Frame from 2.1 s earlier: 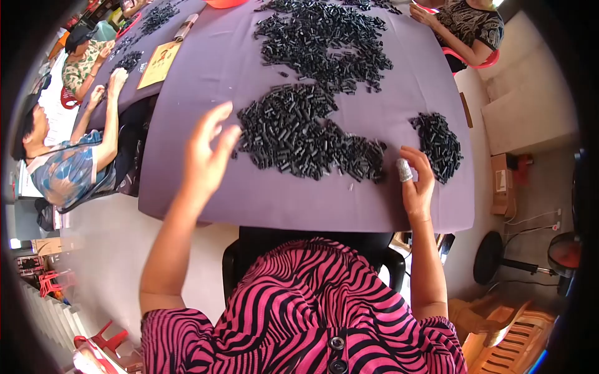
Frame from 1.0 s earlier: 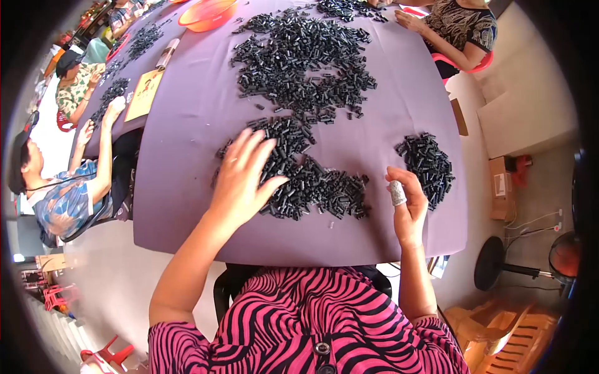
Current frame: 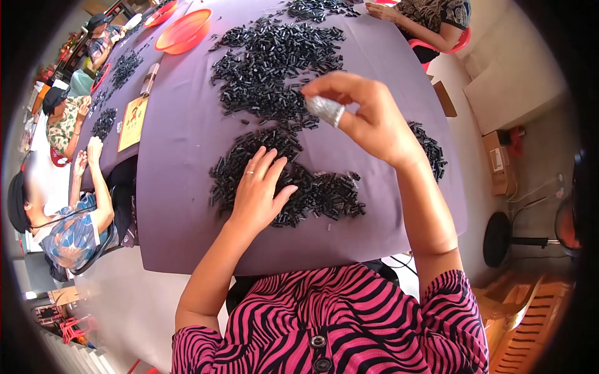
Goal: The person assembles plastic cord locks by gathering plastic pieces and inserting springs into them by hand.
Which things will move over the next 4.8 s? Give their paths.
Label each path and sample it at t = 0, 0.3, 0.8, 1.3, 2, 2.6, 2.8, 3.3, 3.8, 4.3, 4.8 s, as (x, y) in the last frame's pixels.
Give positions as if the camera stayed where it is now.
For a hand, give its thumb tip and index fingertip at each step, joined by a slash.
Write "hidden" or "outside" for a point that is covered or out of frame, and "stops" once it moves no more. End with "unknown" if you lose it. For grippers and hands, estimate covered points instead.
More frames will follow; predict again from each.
pile of black plastic pieces: (285, 185) (285, 185) (277, 181) (276, 187) (276, 196) (285, 195) (285, 195) (278, 194) (270, 196) (272, 194) (278, 188)
left hand: (291, 186)/(282, 159) (291, 191)/(281, 162) (260, 128)/(247, 115) (261, 148)/(260, 130) (256, 154)/(252, 138) (271, 139)/(274, 133) (271, 151)/(274, 145) (314, 187)/(310, 169) (237, 200)/(224, 177) (237, 171)/(220, 151) (249, 117)/(233, 100)
right hand: (317, 104)/(310, 89) (340, 147)/(339, 136) (337, 172)/(339, 150) (268, 146)/(275, 132) (304, 163)/(301, 145) (362, 186)/(358, 170) (366, 192)/(361, 174) (346, 204)/(342, 178) (316, 201)/(313, 180) (327, 193)/(327, 169) (321, 112)/(327, 92)

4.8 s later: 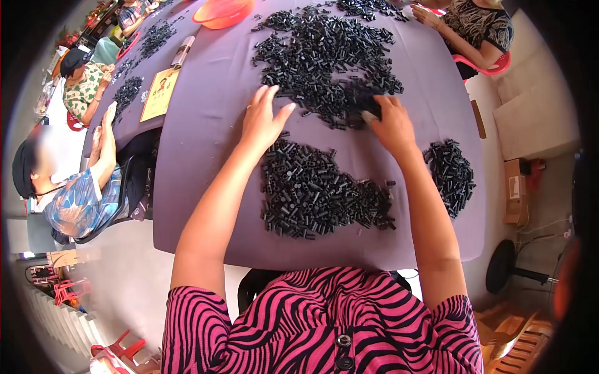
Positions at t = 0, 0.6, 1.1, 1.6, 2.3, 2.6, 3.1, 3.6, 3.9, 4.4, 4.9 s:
handful of black plastic pieces: (337, 105) (320, 123) stops
left hand: (293, 105)/(277, 85) (279, 188)/(278, 168) (320, 217)/(321, 208) (323, 197)/(324, 187) (318, 200)/(320, 193) (321, 200)/(322, 193) (318, 198)/(318, 193) (319, 197)/(325, 189) (324, 203)/(328, 196) (328, 209)/(331, 200) (335, 218)/(337, 211)
right hand: (367, 113)/(375, 94) (381, 175)/(381, 160) (366, 243)/(363, 232) (372, 229)/(366, 212) (376, 221)/(366, 200) (371, 220)/(361, 202) (388, 230)/(383, 215) (363, 232)/(365, 230) (362, 232)/(364, 229) (361, 235)/(363, 230) (359, 229)/(355, 218)

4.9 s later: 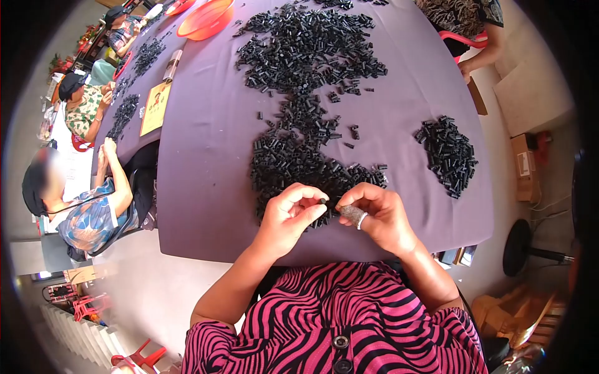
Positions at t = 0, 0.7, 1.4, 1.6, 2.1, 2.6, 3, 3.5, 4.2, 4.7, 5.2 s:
black plastic cord lock: (324, 200) (328, 215) (326, 214) (321, 219) (309, 209) (303, 203) (311, 201) (321, 208) (306, 204) (310, 202) (316, 219)
left hand: (321, 207)/(323, 200) (324, 222)/(326, 213) (324, 220)/(326, 213) (317, 221)/(321, 216) (311, 216)/(311, 198) (300, 208)/(304, 194) (308, 208)/(311, 197) (318, 214)/(318, 205) (306, 208)/(306, 199) (311, 205)/(307, 183) (301, 211)/(305, 186)
right hand: (347, 216)/(341, 205) (348, 215)/(340, 205) (340, 219)/(332, 210) (331, 225)/(323, 217) (322, 224)/(310, 207) (354, 147)/(353, 143) (323, 197)/(319, 188) (337, 210)/(326, 203) (320, 207)/(304, 196) (314, 221)/(302, 197) (312, 229)/(312, 210)

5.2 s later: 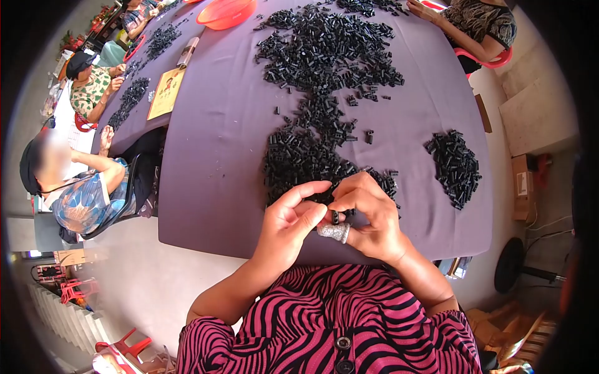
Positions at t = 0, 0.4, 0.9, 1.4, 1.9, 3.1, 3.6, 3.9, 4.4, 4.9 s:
black plastic cord lock: (335, 217) (351, 225) hidden hidden hidden hidden hidden hidden hidden hidden
black plastic cord lock: hidden hidden hidden hidden hidden (330, 194) (343, 204) (344, 208) (343, 214) (324, 212)
left hand: (320, 208)/(324, 184) (337, 218)/(341, 186) (330, 205)/(333, 183) (327, 194)/(333, 182) (350, 173)/(348, 166) (330, 200)/(333, 191) (338, 210)/(342, 201) (339, 213)/(343, 206) (338, 217)/(343, 212) (321, 217)/(326, 211)
right hand: (328, 227)/(332, 207) (347, 233)/(349, 211) (408, 188)/(419, 174) (407, 191)/(404, 177) (401, 182)/(393, 168) (362, 185)/(356, 172) (356, 208)/(355, 196) (355, 213)/(352, 205) (364, 217)/(361, 207) (398, 180)/(399, 171)

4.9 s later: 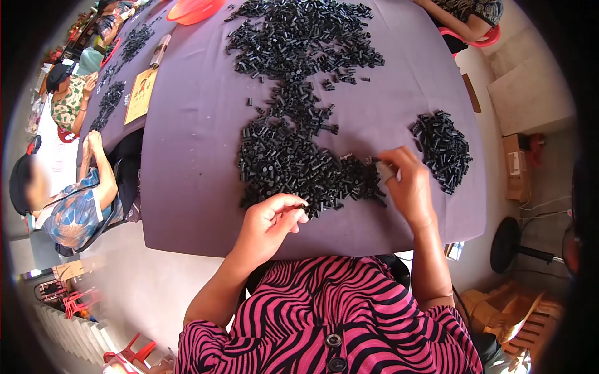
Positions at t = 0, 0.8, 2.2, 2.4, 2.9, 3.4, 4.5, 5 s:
black plastic cord lock: (302, 207) (325, 214) (305, 218) (305, 219) (298, 225) (302, 224) (305, 239) (293, 231)
left hand: (299, 212)/(305, 205) (321, 220)/(326, 213) (299, 222)/(306, 217) (300, 224)/(306, 219) (294, 230)/(300, 224) (299, 228)/(305, 221) (304, 240)/(307, 234) (289, 237)/(295, 231)
right hand: (381, 167)/(382, 158) (338, 171)/(334, 152) (364, 213)/(359, 200) (354, 207)/(346, 195) (344, 193)/(338, 183) (334, 224)/(331, 215) (313, 245)/(309, 239) (330, 224)/(320, 210)

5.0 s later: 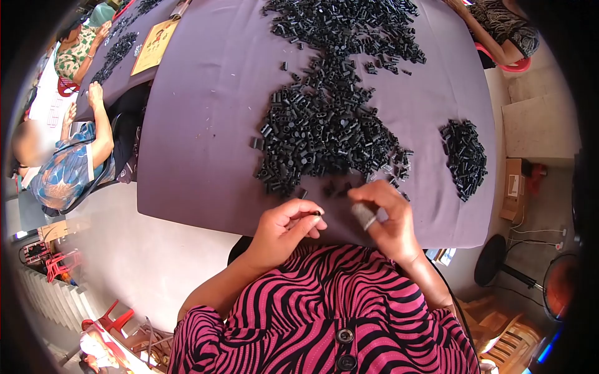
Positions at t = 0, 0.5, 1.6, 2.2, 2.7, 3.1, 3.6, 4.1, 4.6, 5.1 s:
black plastic cord lock: (317, 213) (330, 213) (345, 218) (353, 212) (360, 215) (407, 183) (447, 154) (442, 159) stops
left hand: (313, 219)/(319, 213) (326, 217)/(331, 209) (341, 220)/(346, 221) (346, 213)/(350, 214) (351, 213)/(363, 217) (353, 215)/(363, 216) (254, 134)/(252, 124) (323, 153)/(327, 146) (322, 153)/(324, 144) (329, 156)/(335, 148)
right hand: (360, 211)/(353, 195) (349, 218)/(343, 203) (364, 220)/(349, 209) (346, 225)/(346, 193) (345, 229)/(351, 200) (345, 228)/(352, 204) (446, 175)/(454, 155) (400, 181)/(404, 167) (398, 196)/(403, 179) (396, 197)/(401, 181)

